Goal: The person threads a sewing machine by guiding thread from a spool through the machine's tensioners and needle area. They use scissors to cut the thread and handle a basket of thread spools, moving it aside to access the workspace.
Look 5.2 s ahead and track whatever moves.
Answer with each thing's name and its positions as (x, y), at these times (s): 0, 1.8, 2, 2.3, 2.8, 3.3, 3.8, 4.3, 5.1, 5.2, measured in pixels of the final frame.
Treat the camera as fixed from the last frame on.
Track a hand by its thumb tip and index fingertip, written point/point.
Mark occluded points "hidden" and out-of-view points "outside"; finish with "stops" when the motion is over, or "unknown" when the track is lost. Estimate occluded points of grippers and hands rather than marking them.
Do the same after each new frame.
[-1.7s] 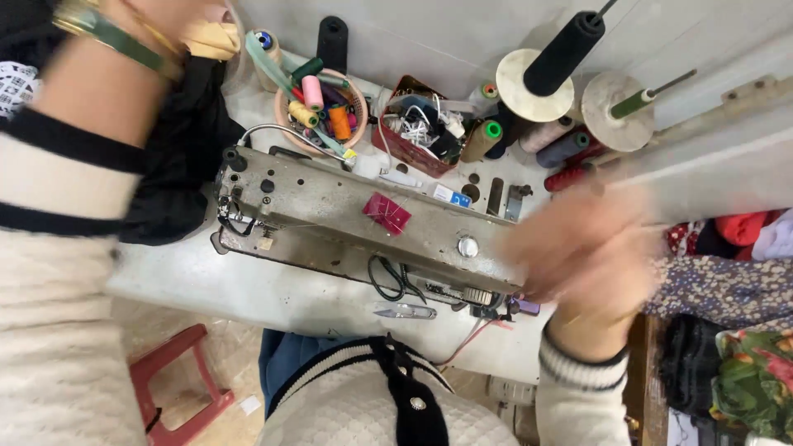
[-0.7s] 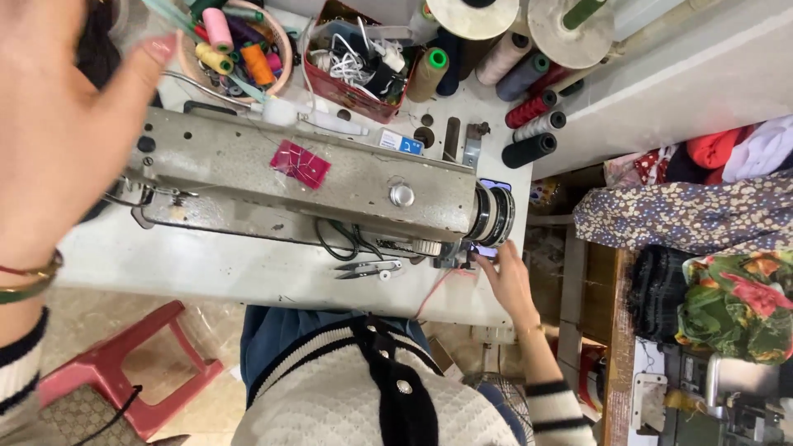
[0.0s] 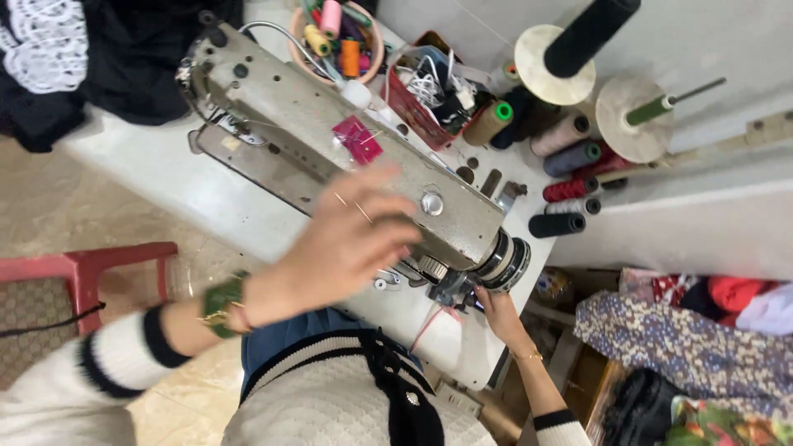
strand of black thread: hidden hidden hidden (457, 170) (344, 41) outside outside (440, 236) (371, 296) (370, 301)
left hand: (413, 251)/(418, 235) (475, 316)/(476, 313) (455, 336)/(468, 319) (339, 293)/(404, 272) (300, 51)/outside outside (311, 27)/(315, 17) (307, 26)/(314, 24) (358, 296)/(363, 292) (362, 295)/(361, 298)

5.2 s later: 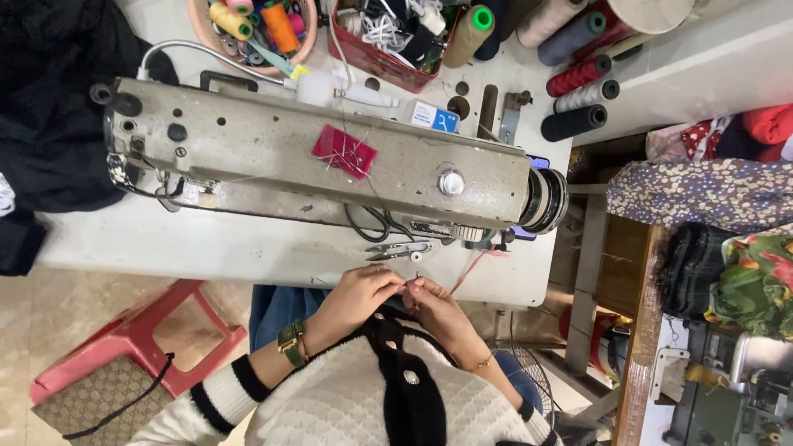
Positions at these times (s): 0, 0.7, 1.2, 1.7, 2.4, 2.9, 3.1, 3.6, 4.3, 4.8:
small metal bobbin: (416, 256) (421, 252) (439, 260) (449, 261) (516, 229) (506, 226) (503, 225) (502, 229) hidden hidden
strand of black thread: (410, 282) (422, 260) (435, 264) (445, 264) hidden hidden hidden hidden hidden hidden
left hand: (402, 285)/(402, 287) (420, 264)/(424, 257) (433, 271)/(439, 266) (442, 269)/(445, 271) (457, 291)/(457, 287) (451, 293)/(452, 288) stops
right hand: (410, 284)/(411, 287) (412, 268)/(418, 262) (445, 264)/(438, 247) (453, 264)/(447, 252) (520, 219)/(526, 213) (512, 219)/(520, 217) (513, 224)/(518, 222) (515, 225)/(518, 224) (496, 231)/(514, 232) (497, 228)/(505, 244)

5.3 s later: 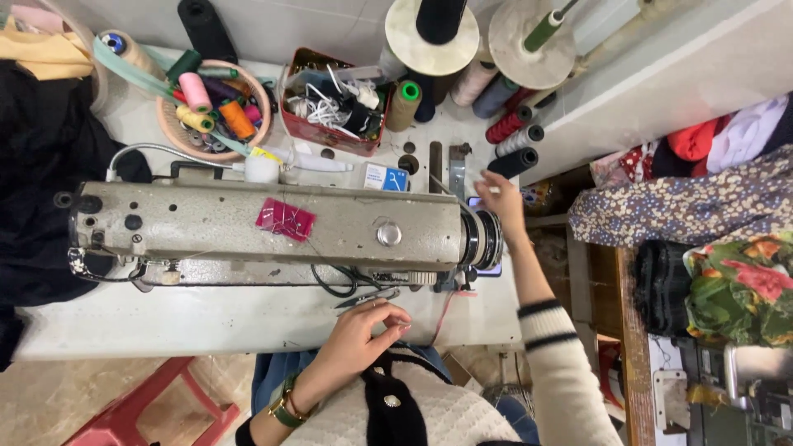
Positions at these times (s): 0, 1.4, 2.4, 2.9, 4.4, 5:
left hand: (404, 327)/(408, 325) (419, 361)/(421, 359) (412, 364)/(414, 360) (464, 300)/(471, 291) (464, 281)/(466, 262) (477, 282)/(481, 287)
right hand: (479, 184)/(482, 173) (477, 274)/(472, 266) (484, 275)/(482, 274) (492, 253)/(492, 255) (493, 256)/(491, 256) (493, 304)/(489, 290)

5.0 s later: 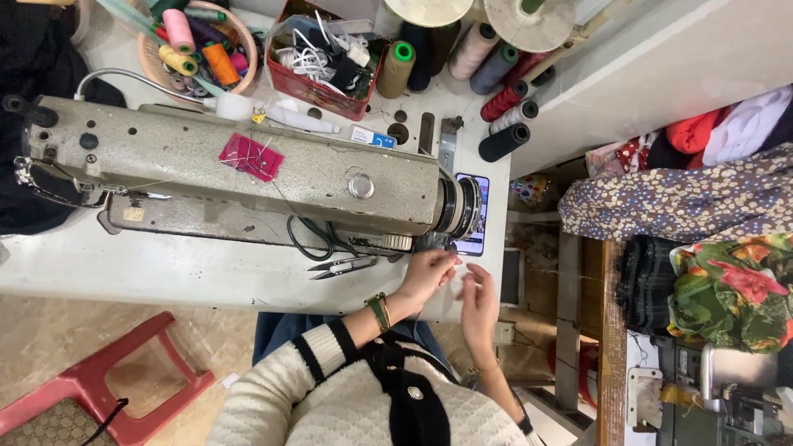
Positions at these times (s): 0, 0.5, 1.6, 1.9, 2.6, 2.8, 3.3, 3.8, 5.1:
left hand: (455, 256)/(460, 263) (467, 265)/(472, 268) (458, 263)/(465, 267) (457, 266)/(463, 269) (450, 290)/(450, 294) (442, 292)/(444, 294) (438, 289)/(440, 290) stops
right hand: (469, 280)/(468, 266) (457, 266)/(450, 253) (457, 261)/(459, 249) (466, 247)/(460, 245) (470, 219)/(469, 220) (466, 244)/(465, 245) (483, 214)/(480, 216) (478, 225)/(478, 225) (460, 256)/(460, 259)

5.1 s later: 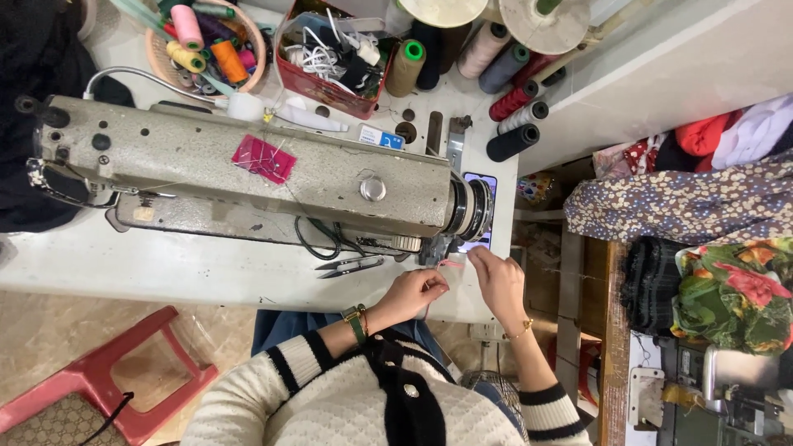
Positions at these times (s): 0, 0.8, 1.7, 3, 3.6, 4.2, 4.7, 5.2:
pink plastic basket of thread spools: (207, 50) (207, 50) (207, 50) (207, 50) (239, 66) (229, 65) (219, 63) (211, 49)
mint green zipper: (146, 16) (146, 16) (146, 16) (146, 16) outside outside outside outside
left hand: (446, 288)/(447, 285) (453, 287)/(443, 255) (445, 288)/(440, 260) unknown
right hand: (470, 255)/(470, 258) (447, 238)/(464, 228) (445, 244)/(453, 259) (197, 37)/(197, 32) (257, 40)/(262, 32) (246, 35)/(242, 33) (242, 36)/(232, 32) (240, 32)/(229, 27)

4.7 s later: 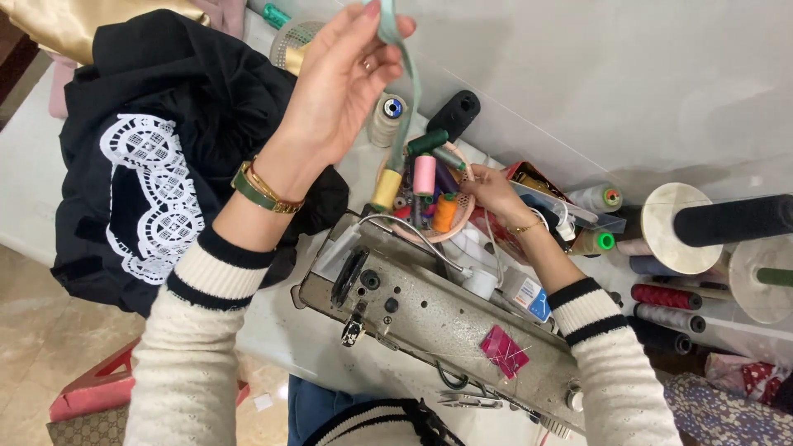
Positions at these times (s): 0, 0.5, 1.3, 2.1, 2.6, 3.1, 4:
pink plastic basket of thread spools: (425, 192) (429, 186) (645, 156) hidden hidden outside hidden
mint green zipper: (406, 68) (425, 43) (344, 128) stops
left hand: (377, 13)/(390, 25) outside (339, 205)/(340, 196) outside outside outside unknown
right hand: (462, 187)/(454, 180) (466, 189)/(462, 185) (700, 199)/(694, 185) unknown

